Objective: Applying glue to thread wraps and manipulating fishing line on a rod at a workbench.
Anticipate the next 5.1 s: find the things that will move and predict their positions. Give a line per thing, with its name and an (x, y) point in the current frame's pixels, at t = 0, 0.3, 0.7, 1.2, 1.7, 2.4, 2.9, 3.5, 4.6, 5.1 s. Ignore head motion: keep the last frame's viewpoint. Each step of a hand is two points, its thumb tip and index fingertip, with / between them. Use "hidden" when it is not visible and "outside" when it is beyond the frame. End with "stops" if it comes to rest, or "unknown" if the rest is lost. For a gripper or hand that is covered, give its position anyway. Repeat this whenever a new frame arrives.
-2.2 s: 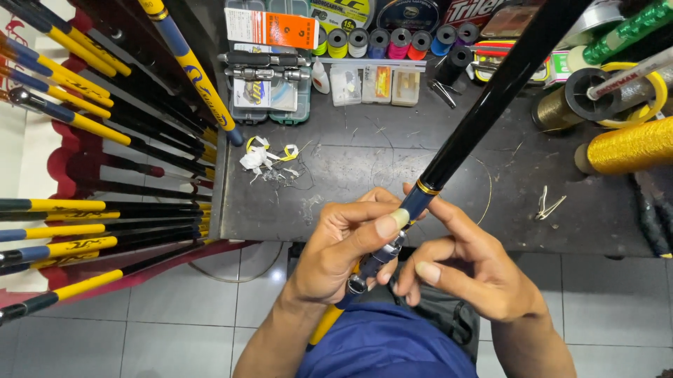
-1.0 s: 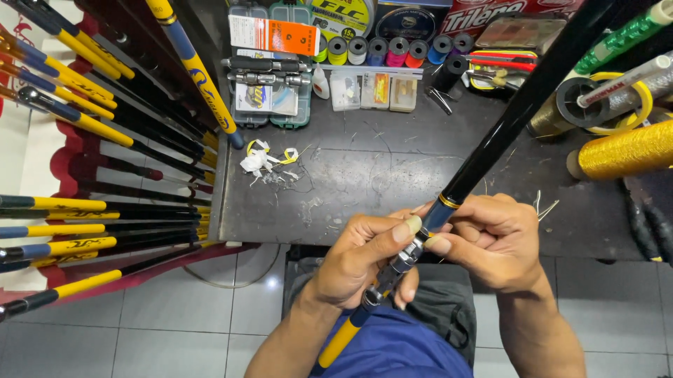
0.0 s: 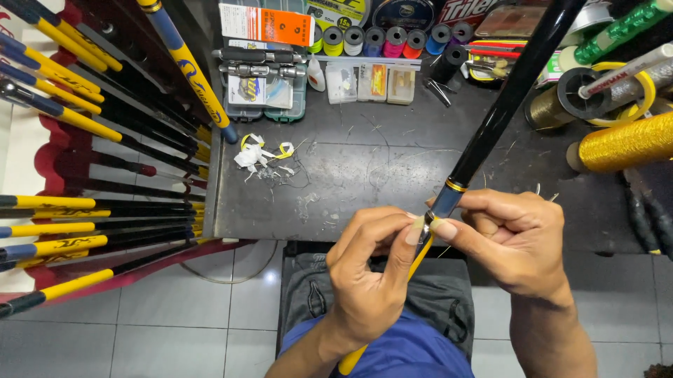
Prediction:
black, blue and yellow fishing rod: (464, 170) (460, 171) (465, 170) (462, 178) (458, 176) (459, 175) (459, 175) (468, 180) (460, 182) (474, 195)
left hand: (414, 232)/(416, 221) (414, 229)/(417, 219) (414, 227)/(412, 221) (408, 233)/(407, 228) (404, 239)/(403, 229) (410, 242)/(408, 234) (411, 235)/(411, 228) (421, 239)/(418, 233) (411, 238)/(409, 235) (415, 242)/(418, 238)
right hand: (439, 226)/(452, 210) (436, 226)/(448, 211) (439, 227)/(451, 210) (467, 228)/(457, 208) (453, 244)/(452, 236) (455, 237)/(458, 230) (460, 235)/(461, 232) (459, 263)/(457, 252) (460, 246)/(454, 243) (451, 248)/(460, 237)

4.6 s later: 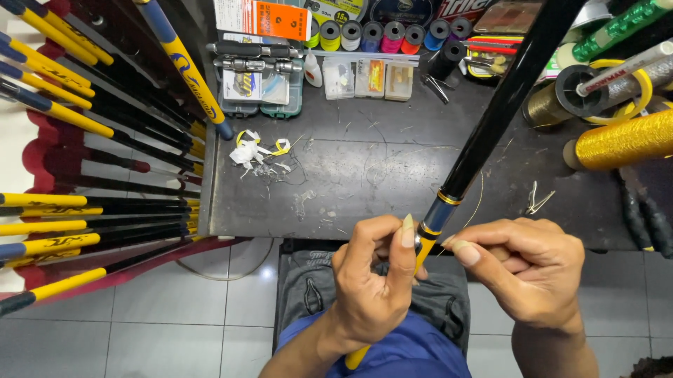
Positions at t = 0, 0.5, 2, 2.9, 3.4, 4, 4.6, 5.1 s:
black, blue and yellow fishing rod: (459, 182) (472, 195) (484, 178) (452, 170) (453, 170) (438, 166) (434, 167) (445, 172)
left hand: (409, 239)/(407, 235) (413, 243)/(415, 239) (428, 247)/(432, 233) (402, 259)/(408, 214) (417, 268)/(411, 211) (419, 244)/(404, 213) (428, 258)/(406, 214) (415, 249)/(426, 217)
right hand: (457, 247)/(452, 243) (448, 248)/(457, 237) (467, 243)/(462, 224) (540, 235)/(537, 240) (530, 238)/(525, 242) (531, 245)/(525, 248) (524, 242)/(520, 245) (518, 240)/(514, 244)

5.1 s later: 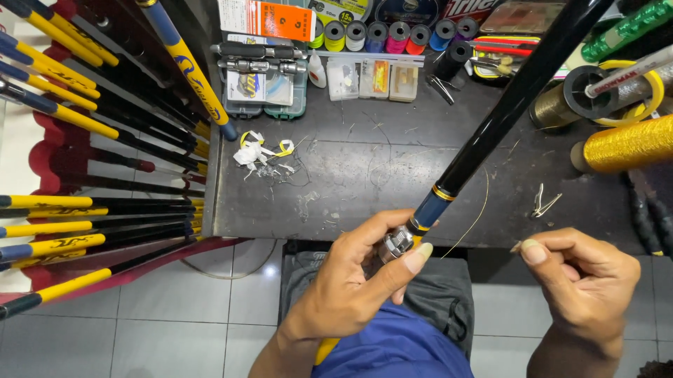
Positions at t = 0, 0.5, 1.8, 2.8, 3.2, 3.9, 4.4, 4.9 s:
black, blue and yellow fishing rod: (454, 177) (459, 173) (457, 175) (463, 165) (465, 167) (466, 173) (449, 161) (442, 157)
left hand: (423, 256)/(434, 222) (427, 247)/(403, 222) (434, 246)/(406, 222) (423, 254)/(423, 227) (429, 247)/(415, 210) (429, 247)/(403, 218) (417, 231)/(405, 191) (410, 225)/(398, 190)
right hand: (527, 245)/(523, 249) (528, 246)/(523, 248) (541, 243)/(534, 247) (531, 239)/(527, 244) (528, 245)/(525, 247) (537, 245)/(535, 251) (548, 249)/(542, 255) (556, 255)/(549, 262)

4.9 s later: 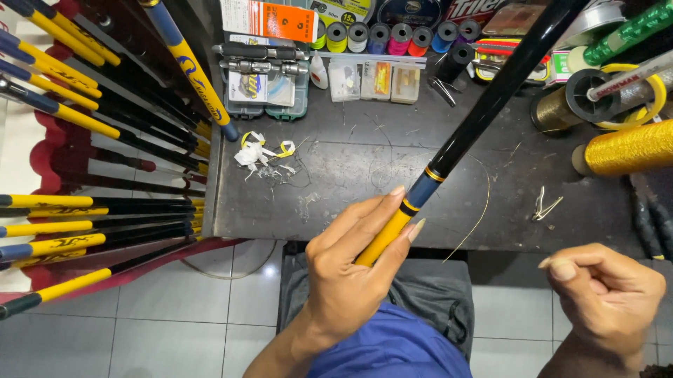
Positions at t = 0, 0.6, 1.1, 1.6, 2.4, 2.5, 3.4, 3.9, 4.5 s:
black, blue and yellow fishing rod: (445, 160) (454, 166) (463, 170) (466, 173) (432, 195) (418, 195) (439, 145) (466, 124) (481, 119)
metal nail clipper: (545, 207) (545, 207) (545, 207) (545, 207) (545, 207) (545, 207) (510, 196) (488, 206) (482, 190)
left hand: (412, 227)/(400, 192) (435, 258)/(412, 200) (430, 259)/(428, 227) (433, 258)/(416, 225) (406, 249)/(396, 244) (394, 250)/(384, 243) (406, 208)/(395, 197) (432, 191)/(410, 177) (438, 187)/(424, 173)
right hand: (558, 258)/(551, 265) (535, 250)/(532, 255) (529, 247)/(525, 253) (523, 249)/(519, 256) (478, 259)/(472, 261) (489, 236)/(478, 224) (521, 206)/(510, 202) (475, 236)/(533, 210) (476, 223)/(531, 196)

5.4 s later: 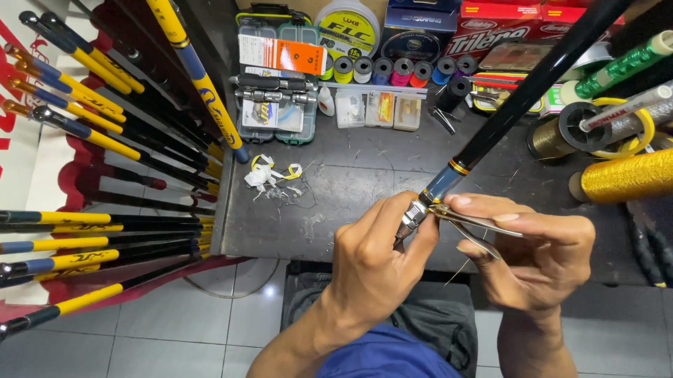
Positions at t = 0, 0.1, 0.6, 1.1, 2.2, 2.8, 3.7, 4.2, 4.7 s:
black, blue and yellow fishing rod: (471, 153) (470, 153) (445, 157) (410, 171) (468, 179) (449, 172) (453, 167) (460, 176) (475, 185)
metal nail clipper: (471, 224) (471, 224) (546, 196) (537, 225) stops
left hand: (431, 214)/(420, 204) (430, 213)/(419, 203) (411, 214)/(402, 207) (383, 228)/(372, 218) (429, 248)/(394, 229) (425, 240)/(403, 215) (429, 251)/(409, 226) (430, 253)/(409, 231) (430, 257)/(413, 222)
right hand: (469, 248)/(515, 224) (469, 247)/(514, 223) (533, 211)/(588, 199) (519, 214)/(542, 216) (511, 252)/(501, 259) (529, 254)/(519, 260) (541, 256)/(532, 263) (539, 262)/(530, 265) (533, 261)/(524, 265)

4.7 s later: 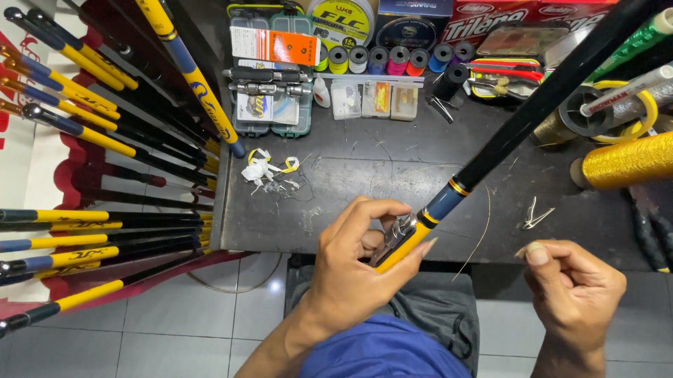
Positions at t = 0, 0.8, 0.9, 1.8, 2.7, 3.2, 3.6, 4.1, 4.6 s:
black, blue and yellow fishing rod: (472, 172) (451, 167) (443, 168) (301, 165) (316, 211) (305, 225) (330, 215) (313, 194) (305, 186)
left hand: (428, 247)/(409, 212) (408, 236)/(401, 214) (399, 236)/(394, 217) (294, 238)/(271, 226) (301, 277)/(279, 274) (292, 297)/(268, 292) (305, 292)/(283, 281) (300, 267)/(274, 256) (293, 254)/(269, 246)
right hand: (533, 249)/(525, 253) (524, 248)/(514, 254) (520, 250)/(512, 256) (664, 316)/(650, 315) (598, 289)/(592, 288) (422, 207)/(419, 205) (369, 283)/(300, 245) (492, 263)/(482, 272) (502, 222)/(495, 212)

